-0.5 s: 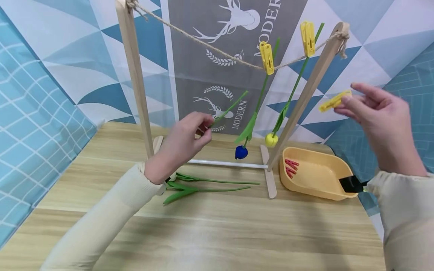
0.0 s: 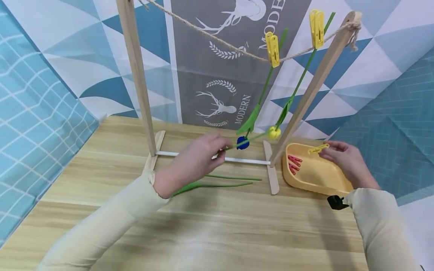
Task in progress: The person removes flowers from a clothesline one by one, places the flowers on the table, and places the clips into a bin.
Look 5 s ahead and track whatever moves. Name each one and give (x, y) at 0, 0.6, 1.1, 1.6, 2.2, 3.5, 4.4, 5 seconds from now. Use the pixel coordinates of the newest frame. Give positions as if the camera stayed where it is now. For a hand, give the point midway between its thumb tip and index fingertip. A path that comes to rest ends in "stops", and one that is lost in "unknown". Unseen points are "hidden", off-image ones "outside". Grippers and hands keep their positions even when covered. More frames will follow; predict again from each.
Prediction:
pale yellow tulip: (227, 148) (188, 182) (189, 194) (189, 199) (188, 198) (188, 199) (181, 201) (199, 208)
yellow clothespin: (318, 149) (306, 169) (302, 173) (299, 172) (297, 173) (300, 177) stops
left hand: (223, 151) (224, 188) (221, 199) (220, 201) (217, 199) (217, 202) (206, 200) (208, 193)
right hand: (320, 145) (306, 169) (302, 174) (301, 176) (300, 177) (300, 168) (285, 152) (282, 142)

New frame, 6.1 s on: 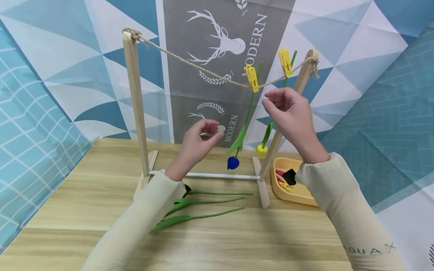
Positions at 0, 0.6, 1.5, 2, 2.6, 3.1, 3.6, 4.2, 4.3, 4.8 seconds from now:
dark blue tulip: (248, 117) (248, 117) (246, 116) (246, 115) (245, 114) (240, 111) (228, 116) (226, 133) (228, 138) (222, 175)
yellow clothespin: (252, 78) (252, 78) (252, 77) (252, 79) (254, 80) (256, 59) (299, 53) (318, 116) (316, 124) (302, 156)
left hand: (218, 130) (242, 107) (246, 107) (246, 108) (246, 106) (241, 107) (227, 116) (221, 136) (222, 141) (222, 180)
right hand: (262, 97) (256, 74) (248, 68) (245, 70) (247, 74) (255, 49) (304, 42) (323, 112) (320, 121) (304, 152)

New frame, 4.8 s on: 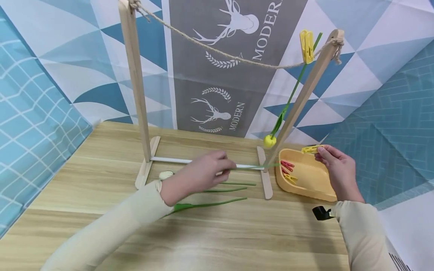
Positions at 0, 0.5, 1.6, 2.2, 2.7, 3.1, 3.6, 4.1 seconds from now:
dark blue tulip: (227, 167) (191, 199) (184, 213) (186, 203) (187, 200) (185, 202) (187, 202) (200, 212)
yellow clothespin: (313, 150) (300, 161) (292, 165) (292, 169) (294, 173) (294, 174) (295, 175) (299, 177)
left hand: (228, 173) (215, 204) (214, 220) (216, 211) (214, 212) (214, 212) stops
right hand: (316, 146) (304, 158) (298, 161) (296, 165) (300, 172) (299, 174) (302, 177) (305, 160)

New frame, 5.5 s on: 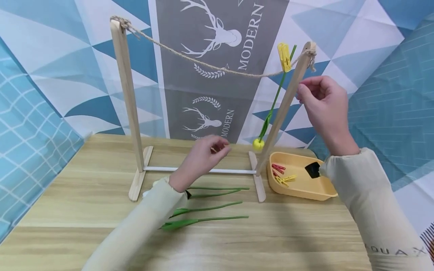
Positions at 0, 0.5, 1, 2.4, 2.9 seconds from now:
left hand: (227, 149) (252, 116) (271, 94) (277, 97) unknown
right hand: (296, 84) (292, 50) (281, 39) (280, 49) unknown

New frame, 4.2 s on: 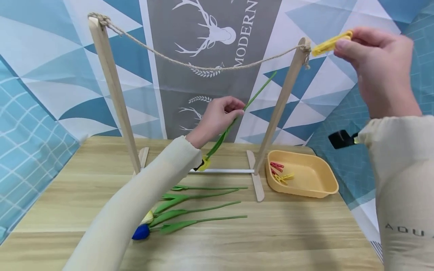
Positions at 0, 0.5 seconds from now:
bright yellow tulip: (241, 111) (229, 143)
yellow clothespin: (332, 44) (319, 121)
left hand: (241, 109) (231, 144)
right hand: (340, 33) (323, 116)

